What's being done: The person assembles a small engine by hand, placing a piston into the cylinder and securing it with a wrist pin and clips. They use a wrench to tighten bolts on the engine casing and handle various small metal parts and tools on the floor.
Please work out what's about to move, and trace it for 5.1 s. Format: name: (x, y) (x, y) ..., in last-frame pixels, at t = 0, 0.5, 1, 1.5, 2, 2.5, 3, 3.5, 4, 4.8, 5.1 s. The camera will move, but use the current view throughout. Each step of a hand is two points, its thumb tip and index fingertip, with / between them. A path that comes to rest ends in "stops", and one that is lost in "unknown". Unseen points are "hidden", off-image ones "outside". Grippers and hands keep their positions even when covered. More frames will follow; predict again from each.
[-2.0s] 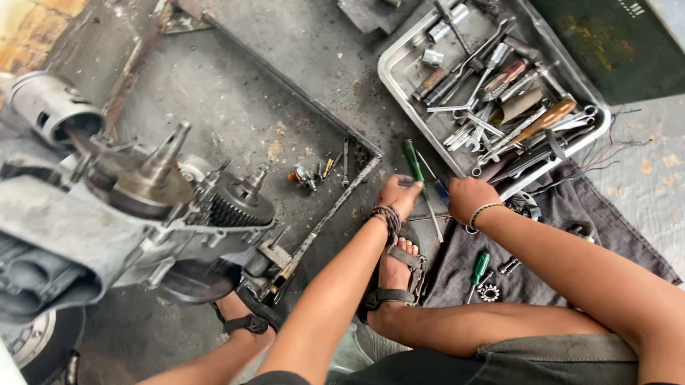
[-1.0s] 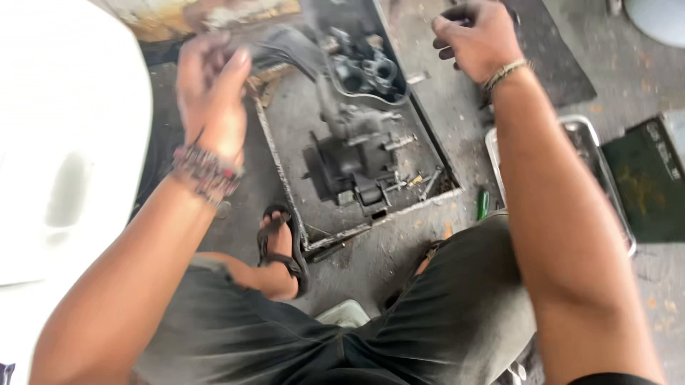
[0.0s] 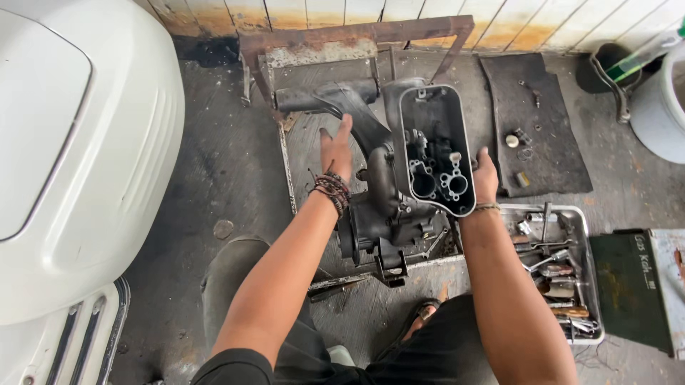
grey engine crankcase with crankshaft and piston: (412, 166) (415, 166) (414, 165) (413, 166) (410, 164) (409, 167) (409, 166) (430, 168) (434, 178) (437, 164) (439, 172)
left hand: (350, 119)/(321, 133) (368, 103)/(336, 117) (381, 98)/(340, 111) (369, 101)/(334, 114) (372, 102)/(333, 112) (375, 103)/(342, 107) (370, 107)/(338, 111) (406, 102)/(373, 104) (392, 116)/(410, 91) (458, 227)/(408, 153) (458, 227)/(415, 154)
right hand: (483, 152)/(468, 164) (480, 159)/(456, 160) (480, 156)/(455, 154) (484, 161)/(457, 155) (487, 162)/(469, 173) (486, 164)/(463, 168) (487, 166)/(464, 170) (505, 182)/(489, 193) (509, 180)/(489, 194) (508, 177)/(487, 176) (511, 177)/(476, 161)

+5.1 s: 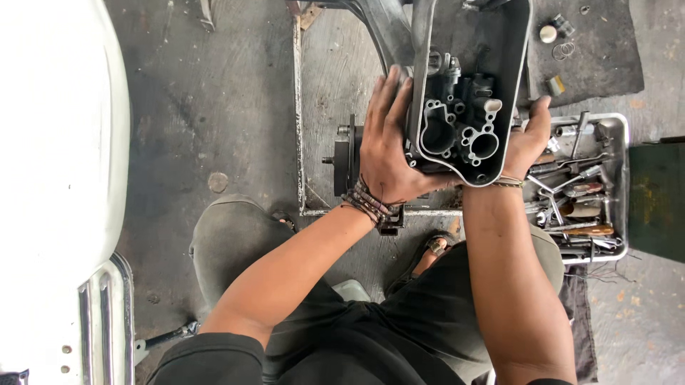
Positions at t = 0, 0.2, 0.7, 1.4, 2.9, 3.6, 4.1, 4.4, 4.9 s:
grey engine crankcase with crankshaft and piston: (444, 107) (445, 110) (402, 91) (370, 89) (364, 75) (373, 75) (374, 77) (375, 70) (348, 50)
rusty metal engine stand: (391, 96) (391, 96) (391, 96) (391, 96) (391, 96) (373, 84) (368, 88) (369, 82) (365, 81)
left hand: (468, 182)/(408, 90) (469, 183)/(409, 86) (417, 161)/(362, 51) (373, 153)/(330, 62) (367, 119)/(322, 100) (377, 104)/(335, 99) (377, 112)/(341, 95) (376, 100)/(334, 85) (372, 95)/(301, 56)
right hand: (544, 101)/(497, 81) (542, 101)/(495, 82) (504, 87)/(474, 116) (466, 97)/(435, 113) outside (421, 200)/(438, 200) (425, 200)/(436, 198) (423, 200)/(433, 198) (412, 199)/(421, 198)

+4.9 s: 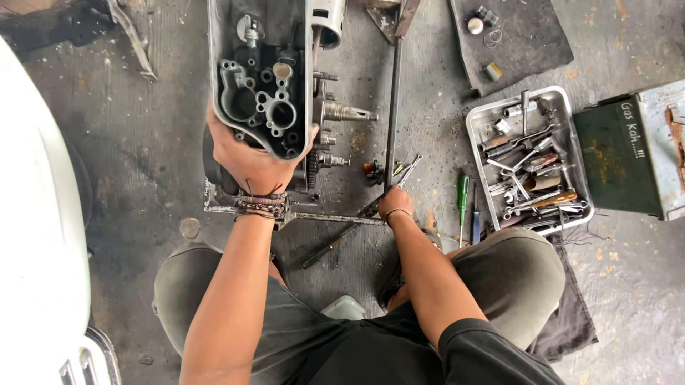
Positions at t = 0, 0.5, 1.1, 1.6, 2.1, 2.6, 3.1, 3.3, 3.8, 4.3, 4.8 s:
grey engine crankcase with crankshaft and piston: (273, 86) (245, 87) (188, 100) (199, 100) (198, 98) (192, 94) (202, 83) (193, 87) (189, 86) (192, 84) (195, 85)
rusty metal engine stand: (310, 102) (300, 105) (299, 113) (303, 109) (310, 109) (310, 104) (310, 104) (310, 104) (310, 104) (310, 104) (294, 87)
small metal pump with orange cap: (374, 171) (374, 171) (374, 171) (374, 171) (374, 171) (379, 171) (385, 171) (389, 173) (387, 165) (386, 172) (386, 172)
bunch of small bolts and metal parts: (405, 169) (405, 169) (405, 169) (405, 169) (405, 169) (406, 166) (413, 164) (417, 161) (413, 167) (410, 174) (406, 181)
left hand: (308, 122)/(228, 100) (289, 131)/(201, 97) (230, 145)/(112, 101) (220, 134)/(114, 97) (169, 192)/(54, 171) (220, 151)/(116, 135) (237, 143)/(129, 130) (236, 135)/(139, 128) (231, 129)/(161, 129) (229, 128)/(164, 129) (235, 137)/(135, 136)
right hand: (384, 202)/(393, 199) (375, 211)/(379, 209) (342, 222)/(351, 221) (333, 216)/(347, 215) (332, 214)/(345, 216) (363, 170)/(369, 172) (381, 172)/(388, 164) (401, 165)/(415, 156) (379, 174)/(389, 163) (377, 160)/(392, 143) outside

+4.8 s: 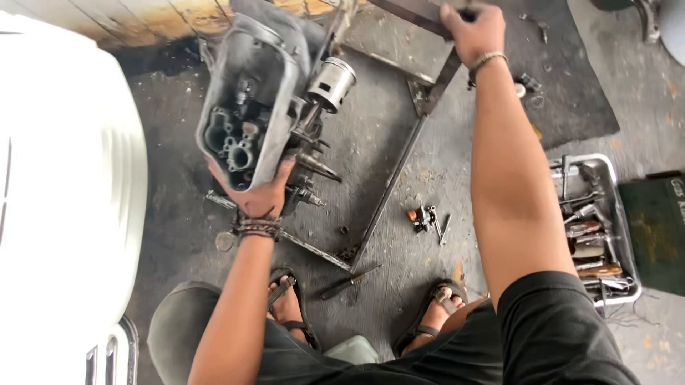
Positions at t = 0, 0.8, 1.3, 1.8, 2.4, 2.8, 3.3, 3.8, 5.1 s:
grey engine crankcase with crankshaft and piston: (265, 118) (266, 125) (309, 109) (317, 106) (299, 113) (302, 95) (294, 102) (290, 107) (302, 88)
rusty metal engine stand: (348, 128) (347, 128) (385, 135) (390, 140) (383, 147) (395, 143) (395, 143) (395, 143) (396, 128)
small dark metal nut: (344, 230) (344, 230) (344, 230) (344, 230) (344, 230) (344, 230) (354, 211) (449, 237) hidden
left hand: (289, 165)/(209, 153) (290, 167)/(218, 148) (323, 154)/(252, 117) (333, 136)/(256, 95) (322, 121)/(242, 77) (314, 125)/(238, 86) (313, 124)/(229, 85) (312, 120)/(254, 101) (381, 243)/(375, 232)
right hand: (434, 6)/(444, 25) (434, 31)/(473, 52) (508, 59)/(521, 68) (518, 60)/(535, 81) (512, 63)/(523, 84) (359, 202)/(381, 184) (357, 218)/(359, 220) (444, 240)/(455, 240) (434, 218)/(442, 219)

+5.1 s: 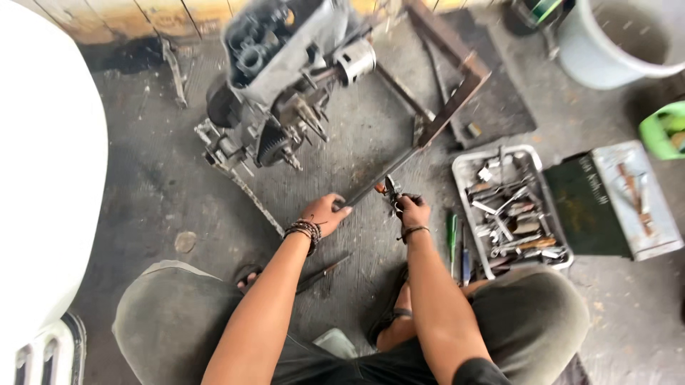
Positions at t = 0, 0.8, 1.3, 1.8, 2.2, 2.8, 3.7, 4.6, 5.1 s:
small metal pump with orange cap: (391, 194) (349, 73) (326, 64) (318, 65) (312, 63) (308, 36) (224, 8) (236, 20) (241, 25)
left hand: (352, 213)/(345, 207) (326, 78)/(337, 85) (297, 61)/(310, 67) (333, 76)/(327, 66) (325, 66)/(320, 65) (308, 48)/(293, 30) (221, 24)/outside (241, 45)/(224, 28) (234, 46)/(230, 35)
right hand: (397, 197)/(404, 198) (378, 96)/(388, 80) (356, 73)/(372, 57) (345, 74)/(359, 61) (337, 75)/(349, 60) (329, 27)/(336, 27) outside (242, 1)/outside (250, 5)/outside

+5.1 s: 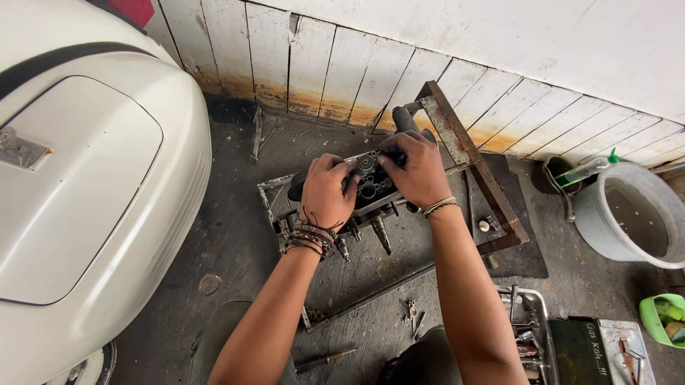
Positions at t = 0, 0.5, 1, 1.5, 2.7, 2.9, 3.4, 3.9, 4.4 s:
left hand: (356, 179)/(355, 170) (352, 183)/(352, 170) (343, 179)/(351, 167) (346, 178)/(353, 170) (446, 281)/(444, 276) (435, 294)/(436, 285) (411, 301)/(406, 286) (403, 297)/(398, 283) (416, 301)/(414, 284)
right hand: (382, 160)/(383, 152) (389, 160)/(385, 154) (389, 159)/(385, 151) (386, 161)/(382, 153) (459, 259)/(463, 248) (440, 309)/(443, 294) (420, 319)/(419, 310) (413, 310)/(412, 309) (423, 283)/(425, 278)

